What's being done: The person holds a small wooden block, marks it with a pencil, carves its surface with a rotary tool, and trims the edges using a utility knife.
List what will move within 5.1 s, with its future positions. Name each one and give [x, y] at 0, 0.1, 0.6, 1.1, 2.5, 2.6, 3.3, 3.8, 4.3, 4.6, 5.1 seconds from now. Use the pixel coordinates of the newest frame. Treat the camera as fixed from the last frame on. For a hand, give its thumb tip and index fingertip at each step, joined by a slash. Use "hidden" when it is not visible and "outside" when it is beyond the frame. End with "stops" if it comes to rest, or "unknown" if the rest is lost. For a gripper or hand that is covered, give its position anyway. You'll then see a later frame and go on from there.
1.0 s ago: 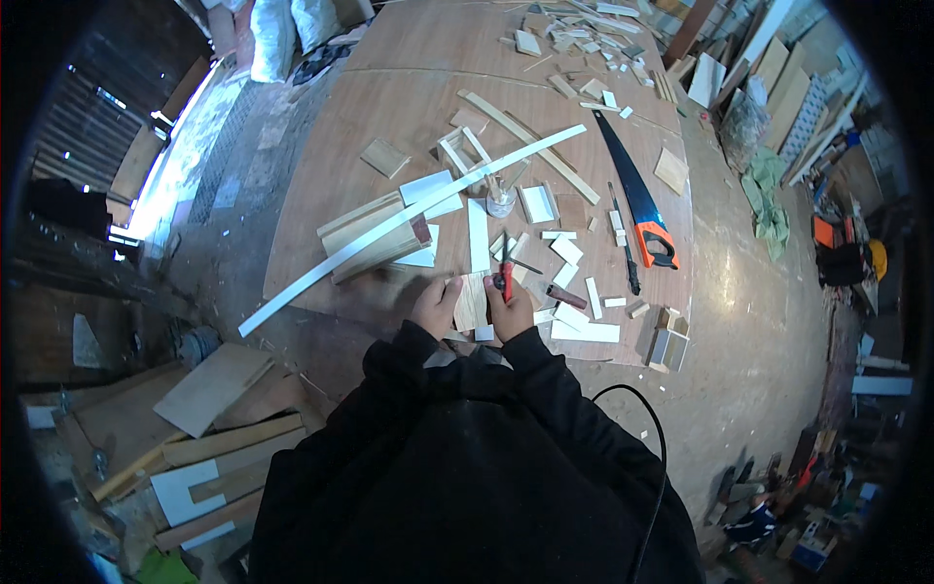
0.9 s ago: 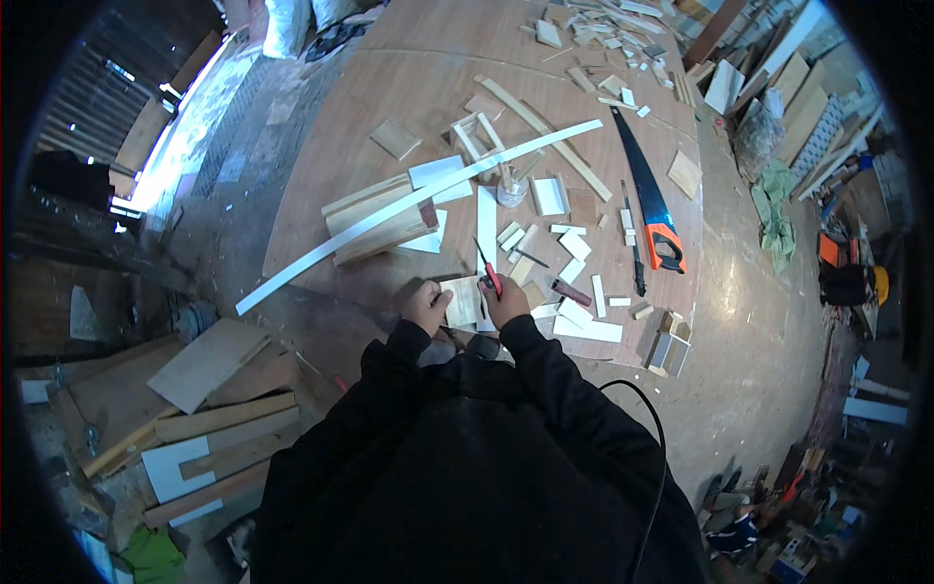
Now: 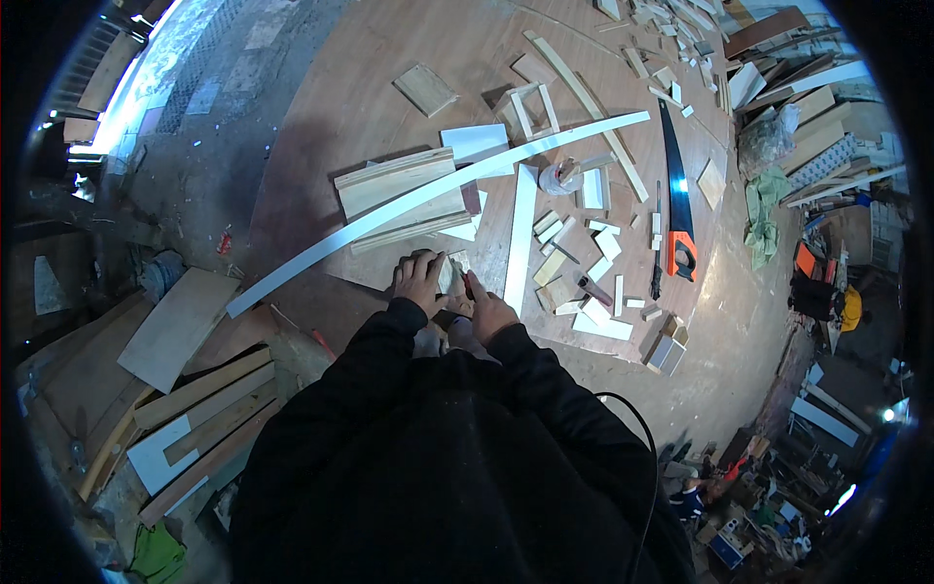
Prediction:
red utility knife: [467, 277] [466, 279] [463, 279] [462, 278] [460, 277] [461, 276] [455, 287] [465, 309] [468, 281] stops
right hand: [476, 307]/[473, 267] [467, 325]/[474, 274] [464, 317]/[471, 271] [465, 314]/[470, 272] [465, 314]/[469, 270] [464, 313]/[469, 269] [455, 303]/[464, 267] [464, 332]/[470, 298] [472, 314]/[475, 276] [461, 305]/[467, 270] [460, 308]/[469, 272]

